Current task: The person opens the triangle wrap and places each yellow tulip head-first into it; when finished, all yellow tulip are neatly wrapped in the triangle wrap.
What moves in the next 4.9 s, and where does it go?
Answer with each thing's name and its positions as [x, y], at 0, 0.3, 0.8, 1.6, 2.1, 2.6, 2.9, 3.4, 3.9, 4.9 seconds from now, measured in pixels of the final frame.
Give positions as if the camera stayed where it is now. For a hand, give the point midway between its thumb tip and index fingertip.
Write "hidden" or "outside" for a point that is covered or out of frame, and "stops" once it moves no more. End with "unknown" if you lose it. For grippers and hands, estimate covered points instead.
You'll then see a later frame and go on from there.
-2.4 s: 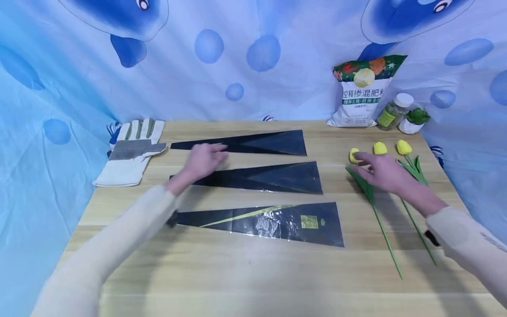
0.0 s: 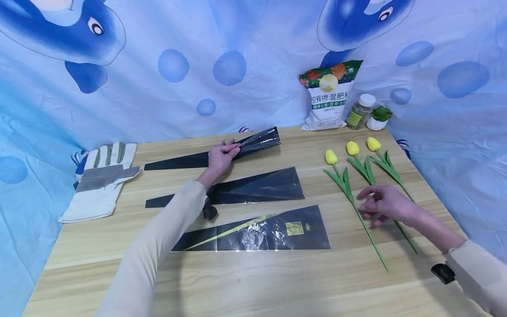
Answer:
yellow tulip with green stem: [352, 203] [352, 203] [352, 203] [349, 201] [347, 174] [342, 144] [346, 128] [348, 103] [335, 96] [306, 124]
right hand: [357, 204] [354, 210] [353, 209] [349, 206] [346, 177] [339, 148] [339, 136] [337, 111] [323, 102] [298, 126]

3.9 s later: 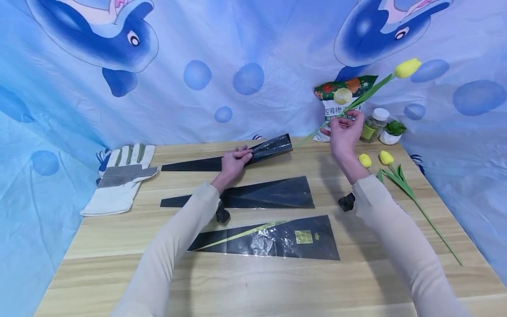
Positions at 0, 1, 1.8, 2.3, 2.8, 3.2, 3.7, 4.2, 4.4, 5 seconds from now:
yellow tulip with green stem: [350, 108] [320, 134] [312, 146] [306, 149] [300, 151] [295, 154] stops
right hand: [338, 113] [311, 135] [303, 145] [299, 148] [297, 152] [299, 155] [333, 146] [328, 148] stops

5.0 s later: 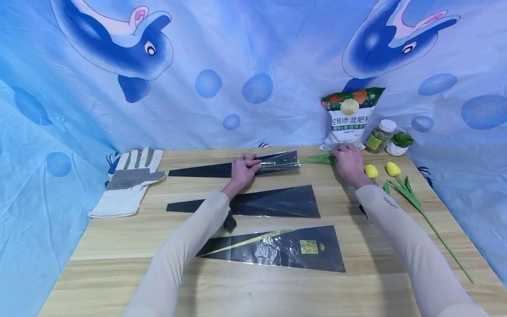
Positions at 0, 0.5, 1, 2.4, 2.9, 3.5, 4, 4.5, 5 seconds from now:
yellow tulip with green stem: [300, 162] [300, 163] [299, 163] [284, 165] [277, 166] [268, 168] stops
right hand: [332, 156] [333, 156] [329, 158] [311, 161] [303, 162] [298, 167] [297, 167] [316, 163] [318, 163]

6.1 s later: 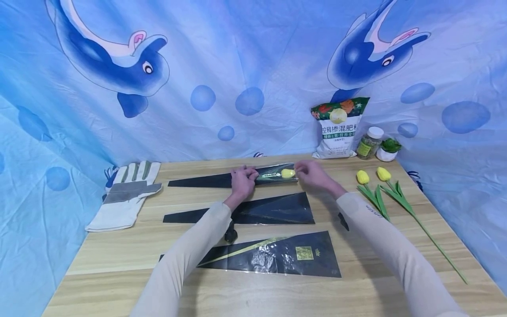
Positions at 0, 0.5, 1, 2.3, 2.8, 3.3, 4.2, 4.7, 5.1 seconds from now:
left hand: [253, 173] [255, 173] [254, 173] [264, 202] stops
right hand: [293, 172] [289, 170] [300, 171] [312, 197] [311, 196] [308, 194] [296, 189] [354, 197] [392, 217]

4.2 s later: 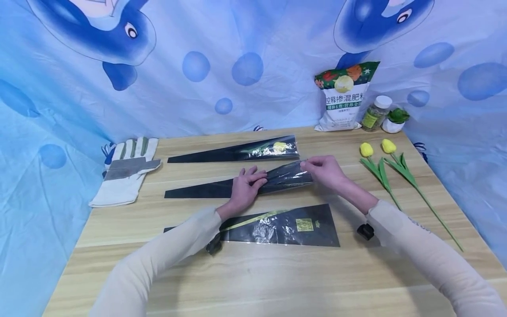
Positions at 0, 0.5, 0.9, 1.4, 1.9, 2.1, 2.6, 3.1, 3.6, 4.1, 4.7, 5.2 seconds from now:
yellow tulip with green stem: [390, 191] [390, 191] [390, 191] [390, 192] [387, 193] [384, 189] [371, 171] [375, 150] [381, 144] [369, 147] [350, 160] [335, 168]
right hand: [298, 166] [357, 173] [396, 193] [388, 191] [382, 190] [379, 185] [371, 166] [376, 147] [381, 142] [370, 144] [351, 157] [337, 165]

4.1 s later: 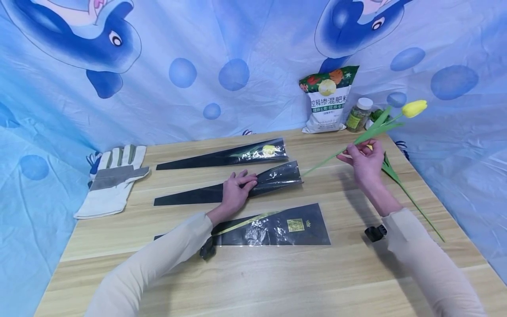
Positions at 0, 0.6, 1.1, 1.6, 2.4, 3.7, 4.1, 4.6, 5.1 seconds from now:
yellow tulip with green stem: [352, 146] [335, 159] [322, 168] [315, 171] [307, 174] [305, 174] [300, 175] [297, 175] [293, 175]
right hand: [353, 143] [336, 156] [324, 165] [314, 169] [308, 172] [313, 167] [318, 166] stops

